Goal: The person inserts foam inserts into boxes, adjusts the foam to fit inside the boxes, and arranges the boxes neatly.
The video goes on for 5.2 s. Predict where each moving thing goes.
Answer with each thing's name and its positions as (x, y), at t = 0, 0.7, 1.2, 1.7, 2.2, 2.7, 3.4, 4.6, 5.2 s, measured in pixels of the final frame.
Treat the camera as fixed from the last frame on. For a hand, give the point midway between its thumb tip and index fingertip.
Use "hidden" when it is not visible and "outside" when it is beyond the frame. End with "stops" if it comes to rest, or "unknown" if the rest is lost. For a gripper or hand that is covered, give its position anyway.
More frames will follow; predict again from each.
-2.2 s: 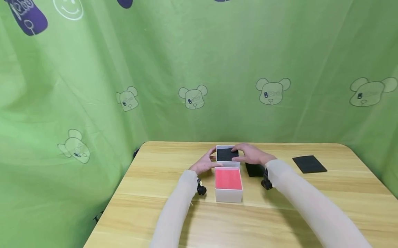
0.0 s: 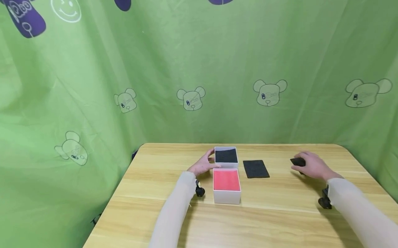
black foam sheet: (301, 163) (304, 164) (300, 164) (298, 166) (296, 168) (292, 167) (271, 154) (245, 147) (240, 147)
right hand: (300, 161) (307, 166) (306, 168) (304, 169) (303, 168) (298, 167) (279, 154) (254, 148) (248, 148)

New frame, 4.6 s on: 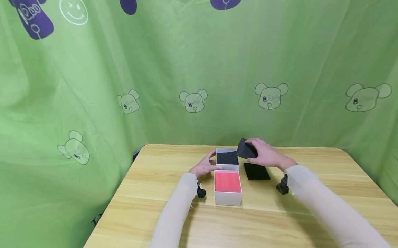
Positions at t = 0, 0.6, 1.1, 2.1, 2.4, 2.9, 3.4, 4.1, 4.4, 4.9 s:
black foam sheet: (247, 149) (241, 149) (235, 151) (227, 155) (225, 155) stops
right hand: (255, 150) (249, 150) (244, 151) (237, 155) (235, 156) stops

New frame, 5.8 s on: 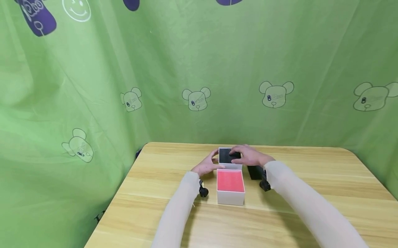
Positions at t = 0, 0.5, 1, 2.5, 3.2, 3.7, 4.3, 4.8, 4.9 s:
right hand: (240, 157) (245, 157) (245, 157) (233, 158) (248, 153) (265, 163) (266, 170) stops

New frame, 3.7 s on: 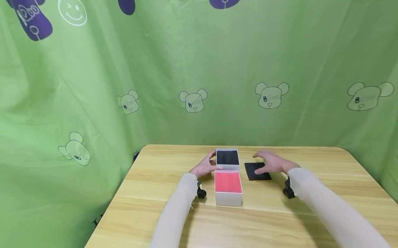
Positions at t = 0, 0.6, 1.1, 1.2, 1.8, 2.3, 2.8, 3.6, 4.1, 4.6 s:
black foam sheet: (257, 172) (254, 171) (254, 171) (254, 171) (255, 172) (255, 170) (253, 163) (245, 152) (235, 150) (230, 153)
right hand: (262, 163) (263, 170) (262, 170) (262, 170) (263, 171) (263, 168) (262, 162) (253, 152) (244, 149) (239, 153)

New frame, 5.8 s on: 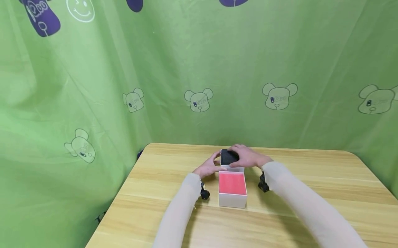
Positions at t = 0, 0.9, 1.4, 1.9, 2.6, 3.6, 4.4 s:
right hand: (237, 157) (237, 157) (236, 159) (238, 158) (240, 158) (245, 158) (248, 158)

